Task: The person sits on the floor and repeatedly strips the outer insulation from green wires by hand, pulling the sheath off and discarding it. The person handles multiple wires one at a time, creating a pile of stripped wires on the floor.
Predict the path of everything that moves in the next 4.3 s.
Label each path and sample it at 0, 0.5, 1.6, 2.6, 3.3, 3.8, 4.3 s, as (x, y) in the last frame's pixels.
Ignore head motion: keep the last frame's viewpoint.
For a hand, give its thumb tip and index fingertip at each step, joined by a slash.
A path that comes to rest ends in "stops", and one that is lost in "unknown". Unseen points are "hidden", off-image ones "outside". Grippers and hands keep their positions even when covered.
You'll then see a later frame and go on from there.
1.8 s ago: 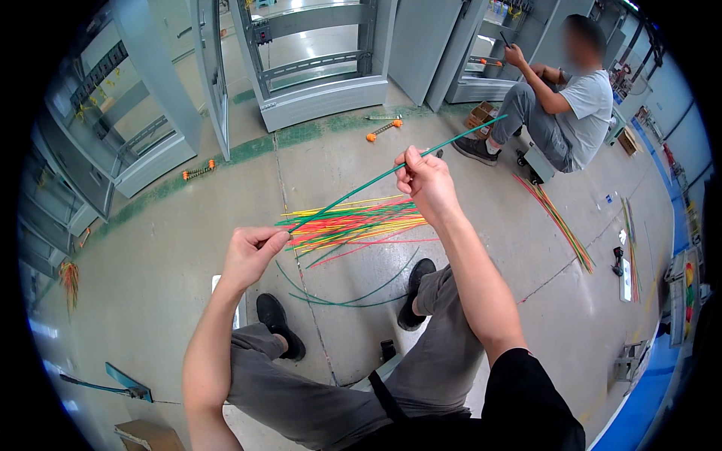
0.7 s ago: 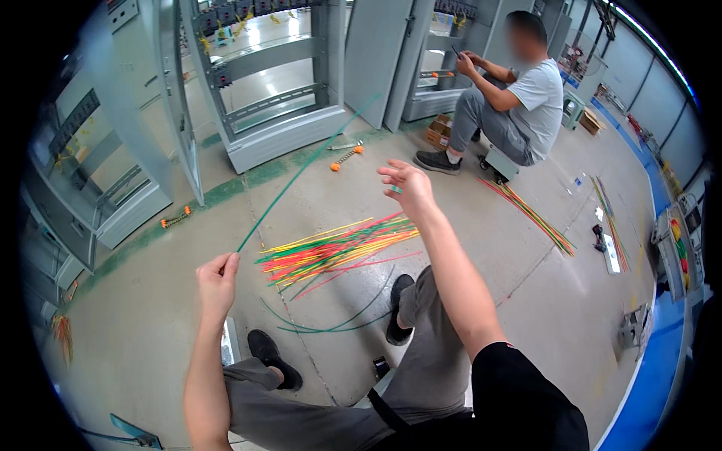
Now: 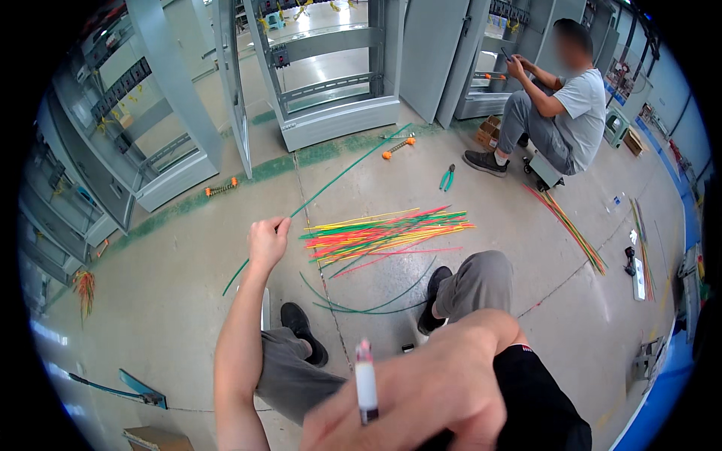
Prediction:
green wire: (309, 201) (312, 202) (311, 203) (328, 186) (360, 199) stops
cigarette: (365, 383) (381, 440) (385, 424) (409, 171) (404, 166) stops
left hand: (288, 221)/(285, 224) (292, 220)/(290, 223) (293, 220)/(290, 221) (302, 215)/(300, 217) (329, 228)/(327, 227) stops
right hand: outside outside outside (381, 178)/(372, 181) (394, 158)/(387, 172) (388, 162)/(385, 179) (389, 164)/(383, 182)

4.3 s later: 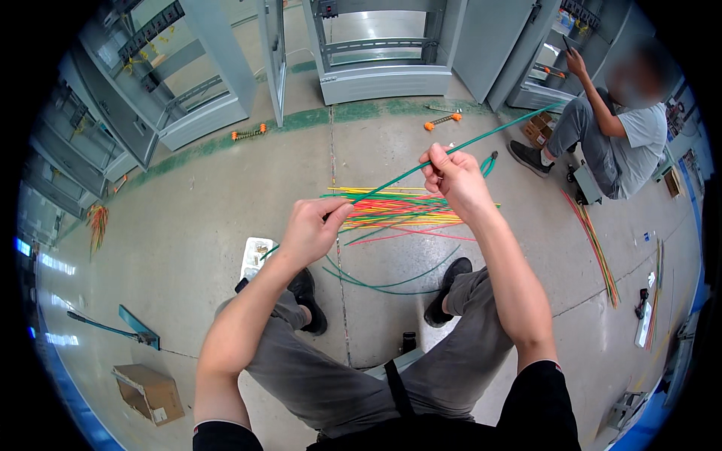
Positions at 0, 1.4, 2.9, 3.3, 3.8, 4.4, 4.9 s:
green wire: (400, 177) (415, 170) (442, 161) (463, 157) (446, 160) (430, 224) (423, 223)
left hand: (350, 207)/(350, 204) (338, 210)/(340, 206) (328, 208)/(328, 207) (323, 201)/(323, 198) (338, 182)/(339, 178) (369, 237)/(368, 237) (377, 296)/(377, 293)
right hand: (435, 144)/(424, 163) (472, 131)/(456, 148) (491, 130)/(475, 144) (477, 135)/(465, 147) (540, 139)/(522, 144) (553, 164)/(554, 149) (550, 177)/(545, 157)

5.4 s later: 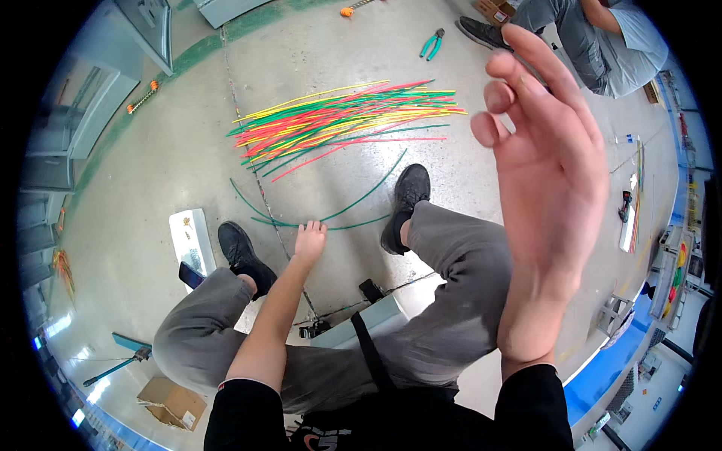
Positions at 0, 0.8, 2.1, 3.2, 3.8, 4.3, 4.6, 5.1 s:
green wire: (302, 227) (196, 184) (132, 328) (126, 326) (119, 339) (116, 323) (119, 321) (108, 352)
cigarette: hidden (448, 35) (303, 93) (343, 60) (414, 21) (360, 44) (403, 20) outside
left hand: (321, 233)/(320, 230) (233, 161)/(244, 182) (212, 207)/(222, 196) (203, 211)/(208, 201) (193, 227)/(196, 215) (198, 224)/(202, 209) (195, 226)/(197, 213) (186, 238)/(191, 224)
right hand: (544, 100)/(505, 28) (372, 22)/(359, 57) (265, 102)/(258, 140) (293, 68)/(280, 110) (373, 27)/(344, 61) (337, 42)/(308, 90) (350, 32)/(329, 76) outside/(374, 41)

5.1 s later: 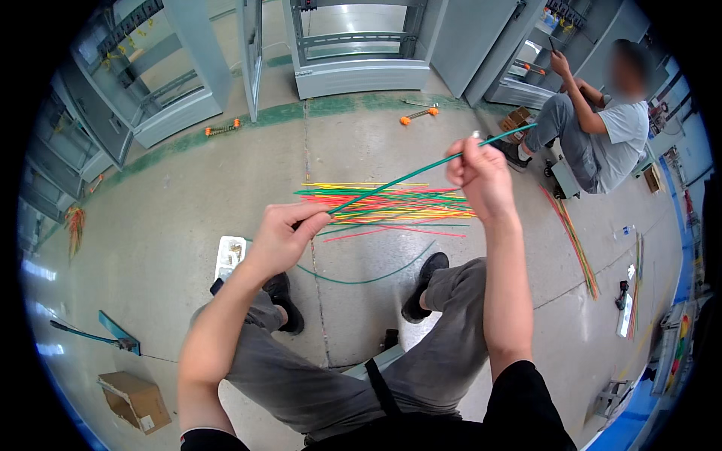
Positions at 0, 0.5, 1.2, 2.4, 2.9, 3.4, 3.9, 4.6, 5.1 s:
green wire: (381, 188) (385, 178) (396, 177) (402, 175) (404, 166) (441, 158) (448, 158) (455, 158) (402, 160)
left hand: (326, 216)/(327, 213) (325, 210)/(324, 206) (329, 210)/(329, 206) (324, 212)/(323, 210) (315, 208)/(314, 206) (307, 212)/(310, 216) (308, 207)/(305, 207) (323, 200)/(315, 204) (322, 176)/(316, 178)
right hand: (473, 138)/(454, 153) (461, 141)/(445, 152) (471, 140)/(455, 153) (459, 138)/(441, 155) (467, 136)/(452, 149) (485, 131)/(467, 145) (471, 134)/(455, 152) (496, 135)/(480, 150) (515, 143)/(516, 141)

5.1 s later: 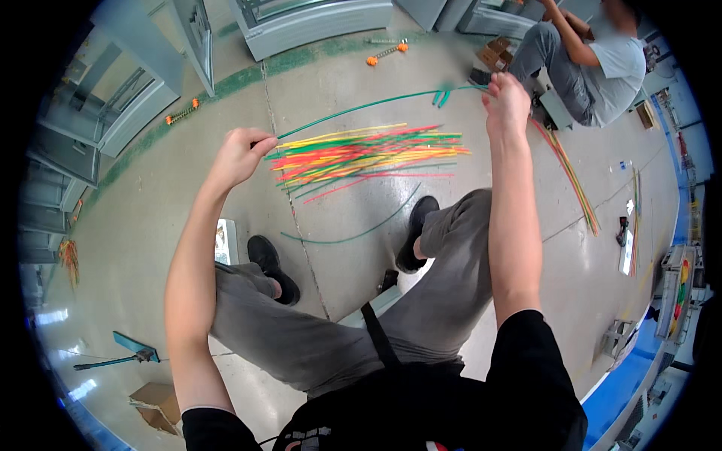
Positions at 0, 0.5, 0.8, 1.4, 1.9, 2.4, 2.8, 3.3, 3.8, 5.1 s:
green wire: (361, 107) (376, 138) (398, 133) (398, 133) hidden hidden hidden hidden hidden hidden
green wire: (360, 235) (360, 235) (364, 235) (373, 186) (288, 129) (263, 131) (279, 125) (267, 129) (259, 133) (257, 129)
cigarette: hidden hidden hidden hidden (557, 158) (549, 155) (543, 153) (538, 151) hidden (476, 199)
left hand: (276, 143)/(270, 146) (316, 158)/(312, 152) (346, 242)/(344, 238) (384, 187)/(384, 184) (312, 121)/(311, 122) (288, 130)/(288, 131) (280, 125)/(268, 135) (259, 132)/(255, 140) (257, 133)/(254, 143) (257, 124)/(249, 132)
right hand: (497, 73)/(498, 70) (496, 66)/(495, 59) (514, 70)/(509, 62) (512, 88)/(509, 76) (536, 138)/(533, 126) (535, 133)/(531, 124) (531, 140)/(528, 133) (520, 146)/(516, 137) (549, 164)/(544, 157) (415, 205)/(410, 201)

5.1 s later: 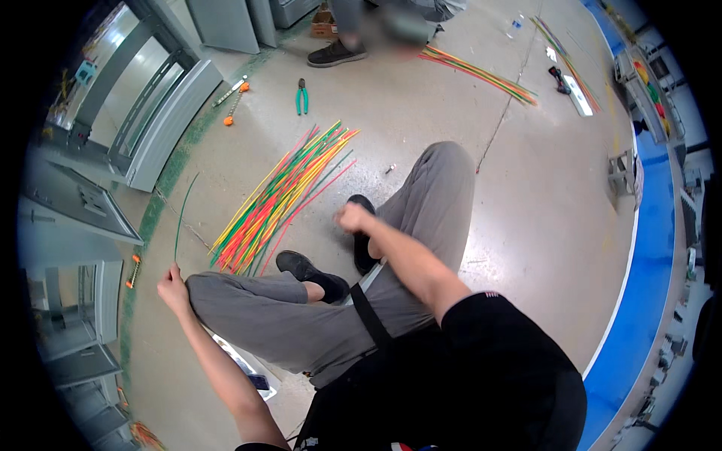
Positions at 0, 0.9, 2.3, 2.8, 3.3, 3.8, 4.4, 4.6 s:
green wire: (176, 266) (231, 305) (313, 306) (313, 295) (317, 286) (322, 294) (326, 273) (329, 273)
left hand: (175, 260)/(176, 267) (228, 315)/(232, 320) (305, 336)/(307, 335) (305, 323)/(306, 321) (307, 324)/(306, 321) (312, 330)/(312, 327) stops
right hand: (341, 216)/(336, 215) (301, 211)/(288, 224) (329, 231)/(329, 245) (326, 234)/(330, 256) (331, 230)/(332, 244) (332, 227)/(335, 248) stops

